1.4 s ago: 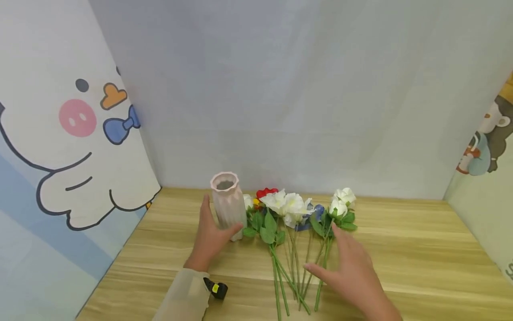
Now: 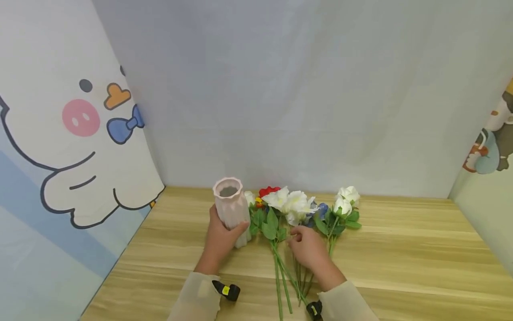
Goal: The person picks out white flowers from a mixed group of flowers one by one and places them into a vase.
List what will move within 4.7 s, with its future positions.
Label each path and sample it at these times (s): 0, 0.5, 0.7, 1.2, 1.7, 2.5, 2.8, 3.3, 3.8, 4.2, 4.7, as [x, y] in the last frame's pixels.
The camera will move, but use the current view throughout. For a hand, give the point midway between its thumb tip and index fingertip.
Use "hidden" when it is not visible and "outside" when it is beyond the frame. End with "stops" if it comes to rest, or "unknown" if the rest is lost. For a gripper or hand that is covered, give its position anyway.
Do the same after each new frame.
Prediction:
pink ribbed ceramic vase: [233, 210] [235, 218] [235, 218] [235, 219] [243, 223] [251, 226] stops
white iris flower: [282, 202] [292, 195] [297, 188] [316, 184] [361, 190] [391, 205] [387, 203] [340, 183] [325, 182] [320, 172] [315, 165]
left hand: [233, 208] [237, 215] [237, 215] [239, 216] [245, 218] [251, 221] stops
right hand: [284, 230] [287, 227] [288, 223] [292, 216] [312, 205] [323, 203] [318, 198] [289, 194] [276, 194] [274, 189] [273, 186]

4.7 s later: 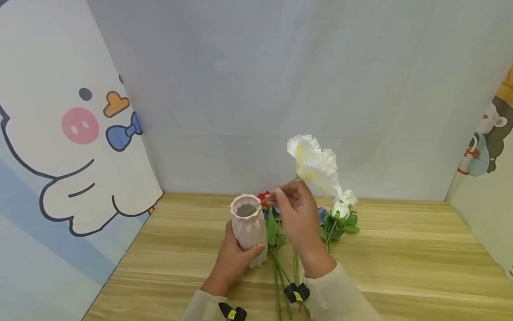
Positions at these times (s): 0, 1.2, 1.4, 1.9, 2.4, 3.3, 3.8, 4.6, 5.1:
white iris flower: [313, 167] [246, 187] [252, 189] stops
right hand: [272, 190] [257, 202] [258, 203] [277, 210] [297, 217] [323, 224] [323, 232] [317, 240] [321, 231]

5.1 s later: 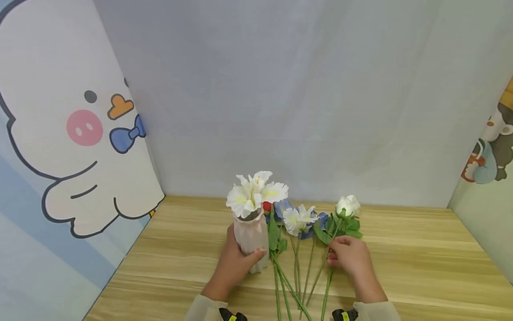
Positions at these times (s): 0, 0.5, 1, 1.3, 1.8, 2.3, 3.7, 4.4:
small white rosebud: [344, 211] [349, 196] [355, 193] [354, 194] [361, 180] [370, 165] [343, 169] [323, 169]
right hand: [323, 237] [322, 226] [317, 222] [310, 223] [309, 202] [311, 188] [287, 193] [275, 196]

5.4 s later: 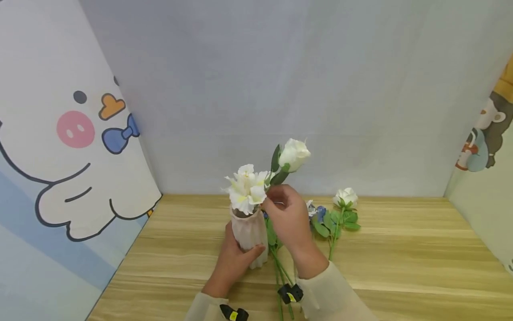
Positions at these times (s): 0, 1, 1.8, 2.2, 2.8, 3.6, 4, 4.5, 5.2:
small white rosebud: [292, 157] [245, 177] stops
large white rose with leafy stem: [345, 199] [345, 199] [345, 199] [345, 199] [345, 199] [345, 199] [345, 197] [344, 194] [353, 181]
right hand: [261, 194] [273, 188] [317, 206] [331, 213] [325, 226] [326, 236] [325, 235] [323, 231] [323, 227]

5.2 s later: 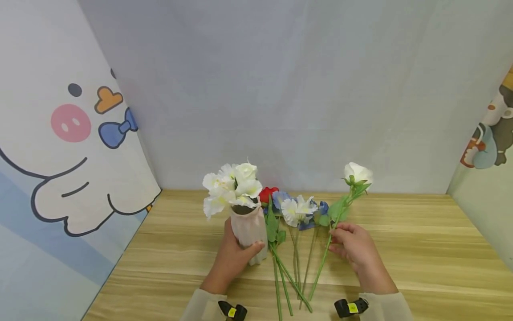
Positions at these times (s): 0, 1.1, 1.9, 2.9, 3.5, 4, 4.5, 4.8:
large white rose with leafy stem: [357, 178] [384, 167] [401, 164] [418, 158] [437, 149] [422, 127] [389, 127] [370, 132]
right hand: [324, 225] [322, 212] [320, 208] [313, 192] [319, 175] [304, 167] [288, 174] [279, 180]

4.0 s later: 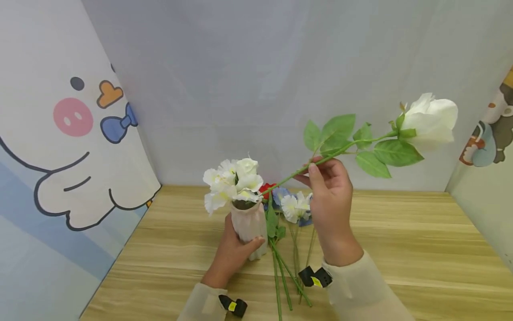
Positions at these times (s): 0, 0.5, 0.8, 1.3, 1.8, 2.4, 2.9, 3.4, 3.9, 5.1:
large white rose with leafy stem: [423, 123] [390, 123] [370, 129] [346, 138] [321, 139] [330, 136] [321, 128] [316, 130] [307, 134] [287, 143]
right hand: [305, 163] [289, 170] [280, 176] [267, 182] [259, 187] [270, 180] [272, 173] [271, 167] [267, 172] [260, 177]

